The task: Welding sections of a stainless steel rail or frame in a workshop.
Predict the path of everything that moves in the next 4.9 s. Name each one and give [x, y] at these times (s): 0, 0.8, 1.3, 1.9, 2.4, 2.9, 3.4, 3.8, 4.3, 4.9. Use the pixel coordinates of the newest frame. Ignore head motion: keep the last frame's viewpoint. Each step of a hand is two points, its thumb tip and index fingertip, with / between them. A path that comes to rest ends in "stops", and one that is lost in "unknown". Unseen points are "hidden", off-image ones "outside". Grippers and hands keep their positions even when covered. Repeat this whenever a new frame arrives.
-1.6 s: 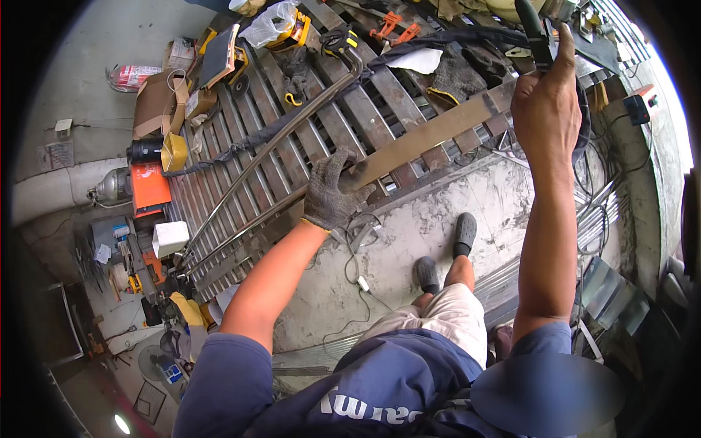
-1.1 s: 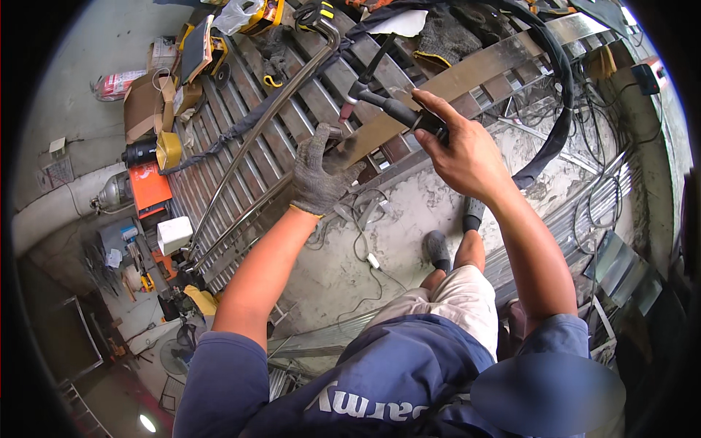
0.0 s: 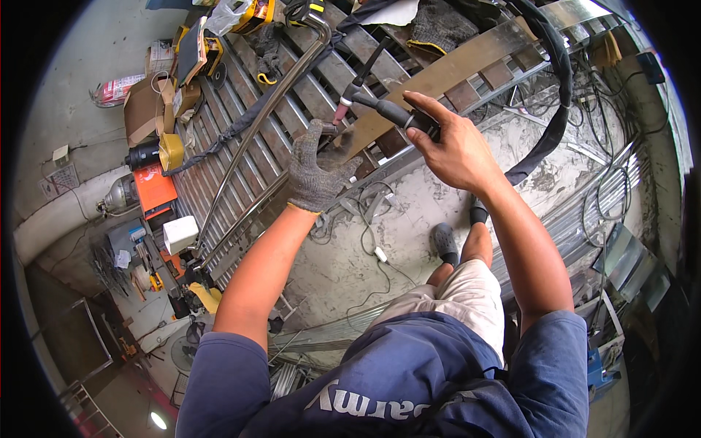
black TIG welding torch: [389, 109] [396, 108] [418, 68] [421, 61] [419, 64] [406, 73] stops
stainless steel tube with bent ends: [259, 204] [260, 203] [248, 207] [249, 210] [263, 201] [251, 210] [249, 213] [261, 208] [256, 215] [242, 223]
left hand: [357, 158]/[322, 120] [356, 163]/[318, 123] [356, 160]/[318, 119] [369, 142]/[326, 106] [371, 116]/[363, 107] [370, 120]/[363, 117] [350, 141]/[341, 131] [282, 204]/[270, 198] [279, 218]/[263, 210] [218, 232]/[225, 221]
right hand: [413, 132]/[411, 97] [418, 133]/[422, 94] [435, 114]/[451, 63] [458, 90]/[445, 53] [447, 104]/[438, 59] [372, 130]/[373, 109] [338, 151]/[322, 134] [324, 185]/[314, 168] [310, 173]/[319, 146] [320, 167]/[330, 155]

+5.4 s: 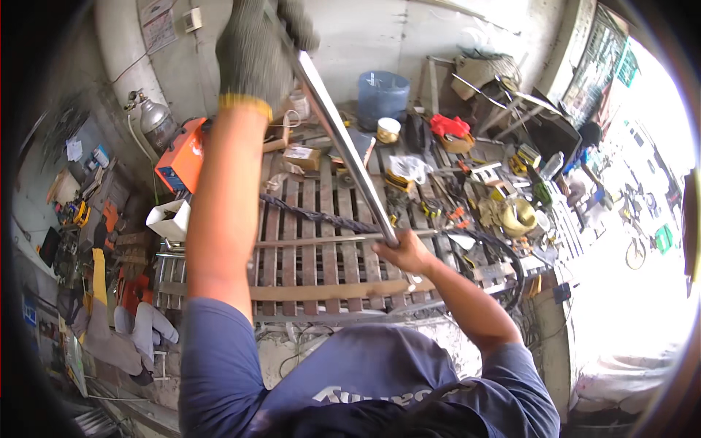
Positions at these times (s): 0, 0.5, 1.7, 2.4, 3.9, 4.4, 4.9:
black TIG welding torch: [464, 268] hidden [453, 255] [454, 260] [434, 276] stops
stainless steel tube with bent ends: [320, 96] [472, 172] [405, 180] [397, 187] [376, 183] [372, 185] [368, 183]
left hand: outside [487, 4]/[485, 40] [307, 28]/[311, 56] [251, 59]/[253, 78] [166, 98]/[168, 110] [147, 115]/[148, 124] [138, 119]/[138, 127]
right hand: [375, 246]/[390, 255] [423, 211]/[427, 231] [441, 272]/[455, 252] [453, 273]/[463, 250] [442, 287]/[444, 270] [439, 289]/[441, 272] [438, 289]/[438, 275]

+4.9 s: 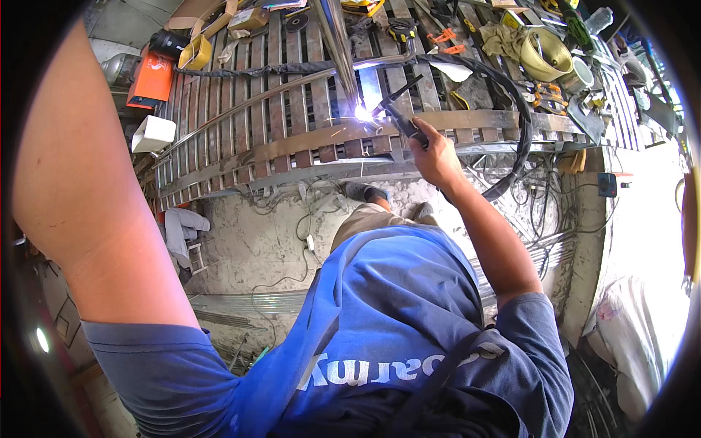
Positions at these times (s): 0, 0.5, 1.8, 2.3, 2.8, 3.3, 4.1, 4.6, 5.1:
black TIG welding torch: [405, 125] [417, 122] [402, 146] [409, 148] [405, 148] [409, 149] [440, 137] [418, 147] [417, 148]
stainless steel tube with bent ends: [331, 22] [328, 25] [158, 109] [165, 108] [156, 113] [162, 111] [166, 116] [169, 119] [174, 118]
left hand: [71, 110]/[76, 113] [73, 119]/[77, 121] [56, 92]/[57, 93] [67, 90]/[66, 96] [57, 98]/[55, 105] [66, 89]/[64, 95] [69, 114]/[63, 114] [75, 112]/[69, 117] [83, 108]/[76, 113]
right hand: [412, 141]/[417, 121] [424, 141]/[437, 113] [412, 172]/[419, 144] [417, 174]/[425, 145] [413, 176]/[423, 146] [416, 175]/[425, 147] [439, 160]/[462, 134] [427, 171]/[434, 141] [425, 174]/[432, 144]

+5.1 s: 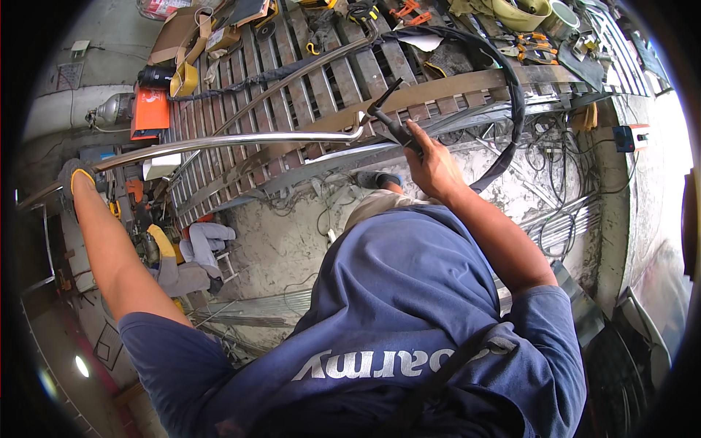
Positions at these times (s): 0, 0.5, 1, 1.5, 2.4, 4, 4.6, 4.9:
black TIG welding torch: [394, 128] [391, 129] [392, 128] [391, 129] [390, 130] [429, 83] stops
stainless steel tube with bent ends: [170, 148] [165, 152] [165, 155] [165, 156] [156, 164] [274, 185] [285, 237] [282, 239]
left hand: [83, 162]/[78, 168] [82, 170]/[73, 175] [77, 172]/[73, 178] [83, 172]/[75, 177] [70, 183]/[66, 190] [185, 270]/[184, 255] [238, 308]/[238, 307] [232, 308]/[234, 311]

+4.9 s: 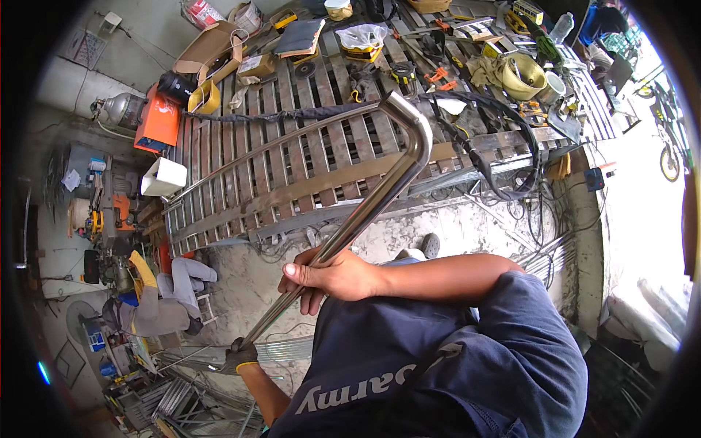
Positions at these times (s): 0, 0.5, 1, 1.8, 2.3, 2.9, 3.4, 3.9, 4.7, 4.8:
stainless steel tube with bent ends: [307, 274] [311, 266] [371, 178] [442, 249] [445, 251] [449, 240] [418, 257] [431, 229] [462, 251] [464, 246]
left hand: [227, 346]/[230, 350] [206, 318]/[217, 320] [269, 242]/[262, 218] [345, 222]/[349, 188] [366, 239]/[370, 212] [357, 236]/[360, 214] [325, 250]/[318, 232] [296, 222]/[296, 213] [302, 210]/[312, 205] [307, 210]/[316, 204]
right hand: [287, 265]/[285, 287] [417, 155]/[396, 182] [565, 177]/[555, 167] [560, 303]/[556, 305] [578, 325]/[572, 314] [581, 285]/[576, 281] [556, 287]/[549, 286] [593, 248]/[593, 233] [620, 281]/[609, 275] [623, 278]/[613, 263]

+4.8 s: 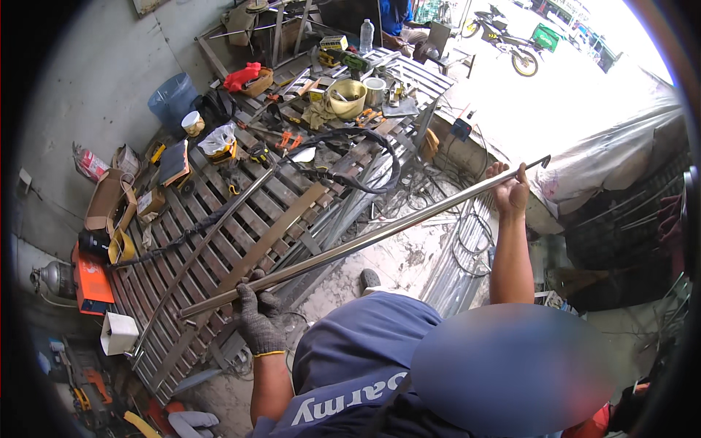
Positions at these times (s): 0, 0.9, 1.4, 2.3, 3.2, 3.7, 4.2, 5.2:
stainless steel tube with bent ends: [367, 240] [327, 210] [340, 204] [342, 214] [348, 209] [311, 229] [236, 292] [212, 292]
left hand: [237, 285]/[242, 278] [253, 270]/[244, 250] [271, 270]/[260, 254] [276, 278]/[264, 262] [291, 272]/[288, 272] [264, 270]/[273, 272] [242, 285]/[242, 285] [177, 331]/[181, 333]
right hand: [523, 163]/[506, 163] [511, 145]/[501, 139] [511, 139]/[496, 134] [503, 136]/[490, 147] [493, 148]/[489, 154] [486, 132]/[489, 146] [358, 186]/[338, 210] [241, 246]/[239, 253]

